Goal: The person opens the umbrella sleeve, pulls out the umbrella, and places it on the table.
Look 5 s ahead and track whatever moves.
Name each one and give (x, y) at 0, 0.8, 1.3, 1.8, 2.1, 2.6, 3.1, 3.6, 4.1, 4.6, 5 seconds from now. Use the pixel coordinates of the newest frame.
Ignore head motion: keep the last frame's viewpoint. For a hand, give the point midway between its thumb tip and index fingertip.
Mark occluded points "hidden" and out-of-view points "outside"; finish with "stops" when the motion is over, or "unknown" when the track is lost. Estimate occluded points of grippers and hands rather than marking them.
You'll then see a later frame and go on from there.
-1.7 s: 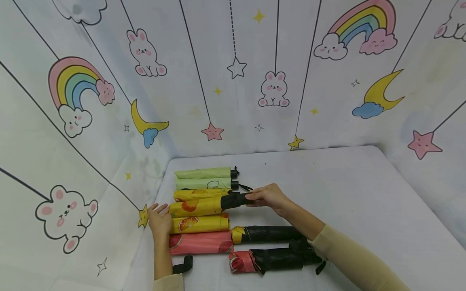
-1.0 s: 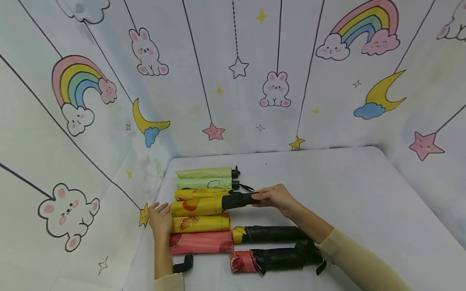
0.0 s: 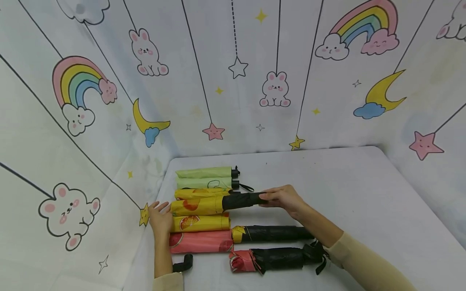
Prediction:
black and yellow folded umbrella: (234, 201) (240, 202) (246, 202) (251, 202) (254, 203) (262, 202) (269, 209) (270, 217) stops
left hand: (163, 209) (162, 209) (164, 208) (165, 207) (165, 207) (161, 207) (159, 209) (160, 208) (160, 206) (160, 202) (160, 195)
right hand: (261, 196) (269, 196) (276, 197) (281, 197) (284, 199) (294, 198) (305, 205) (305, 214) (300, 216) (282, 200) (265, 193)

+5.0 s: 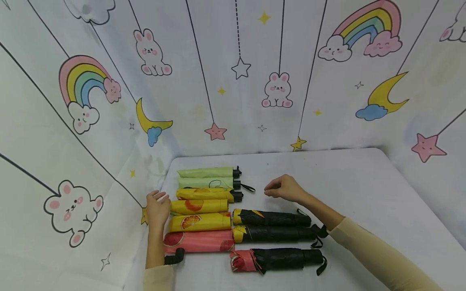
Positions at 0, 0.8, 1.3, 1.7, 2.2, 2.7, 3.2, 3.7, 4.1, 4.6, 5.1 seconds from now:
left hand: (162, 194) (166, 186) (171, 186) (172, 187) (172, 188) (170, 189) (170, 189) stops
right hand: (267, 193) (247, 189) (239, 194) (240, 197) (239, 197) (237, 194) (235, 192) (235, 191) (234, 190) (237, 188) (242, 188)

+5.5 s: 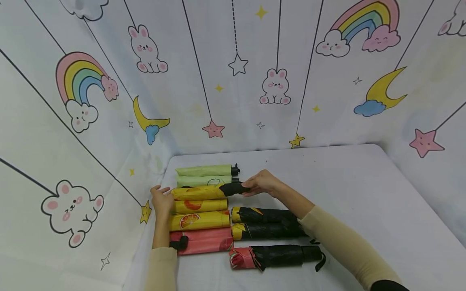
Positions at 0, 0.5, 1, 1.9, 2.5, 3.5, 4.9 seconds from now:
black and yellow folded umbrella: (230, 189) (230, 189) (231, 189) (233, 189) (238, 189) (247, 188) (267, 196)
right hand: (243, 186) (247, 186) (250, 185) (259, 185) (264, 184) (278, 184) (300, 193)

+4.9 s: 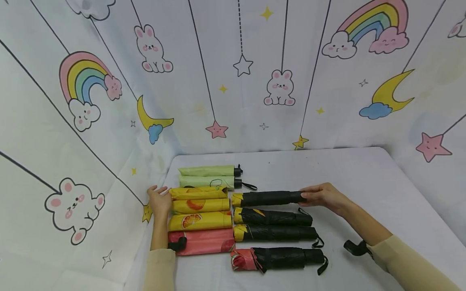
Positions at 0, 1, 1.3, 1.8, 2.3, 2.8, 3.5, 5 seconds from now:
left hand: (161, 190) (163, 186) (165, 179) (171, 171) (174, 169) (175, 172) (176, 174) (174, 177)
right hand: (303, 195) (297, 194) (286, 184) (266, 176) (253, 176) (244, 177) (238, 183) (235, 177)

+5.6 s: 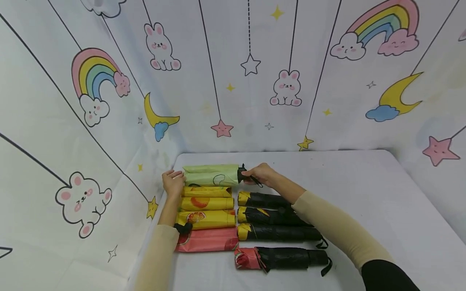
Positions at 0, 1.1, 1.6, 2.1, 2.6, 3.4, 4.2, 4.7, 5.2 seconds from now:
black and pink folded umbrella: (241, 176) (243, 174) (243, 174) (245, 174) (245, 174) (245, 175) (248, 176) (251, 176) (255, 176)
right hand: (244, 174) (250, 173) (252, 173) (255, 173) (259, 172) (262, 174) (270, 174) (277, 174) (282, 174)

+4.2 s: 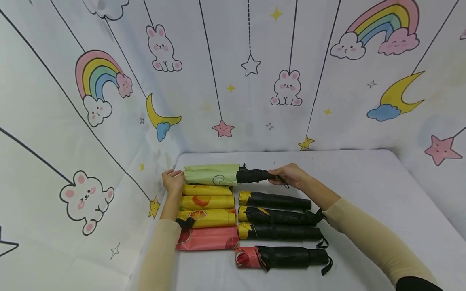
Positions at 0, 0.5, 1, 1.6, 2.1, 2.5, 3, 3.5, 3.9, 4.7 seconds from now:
black and pink folded umbrella: (248, 175) (252, 175) (256, 176) (264, 178) (268, 181) (271, 186) stops
left hand: (179, 172) (177, 173) (175, 174) (171, 175) (170, 177) (172, 174) (175, 167) (180, 163) (181, 164) (185, 166)
right hand: (271, 174) (278, 174) (282, 174) (291, 175) (298, 180) (301, 185) (296, 184) (274, 168) (255, 166) (246, 167)

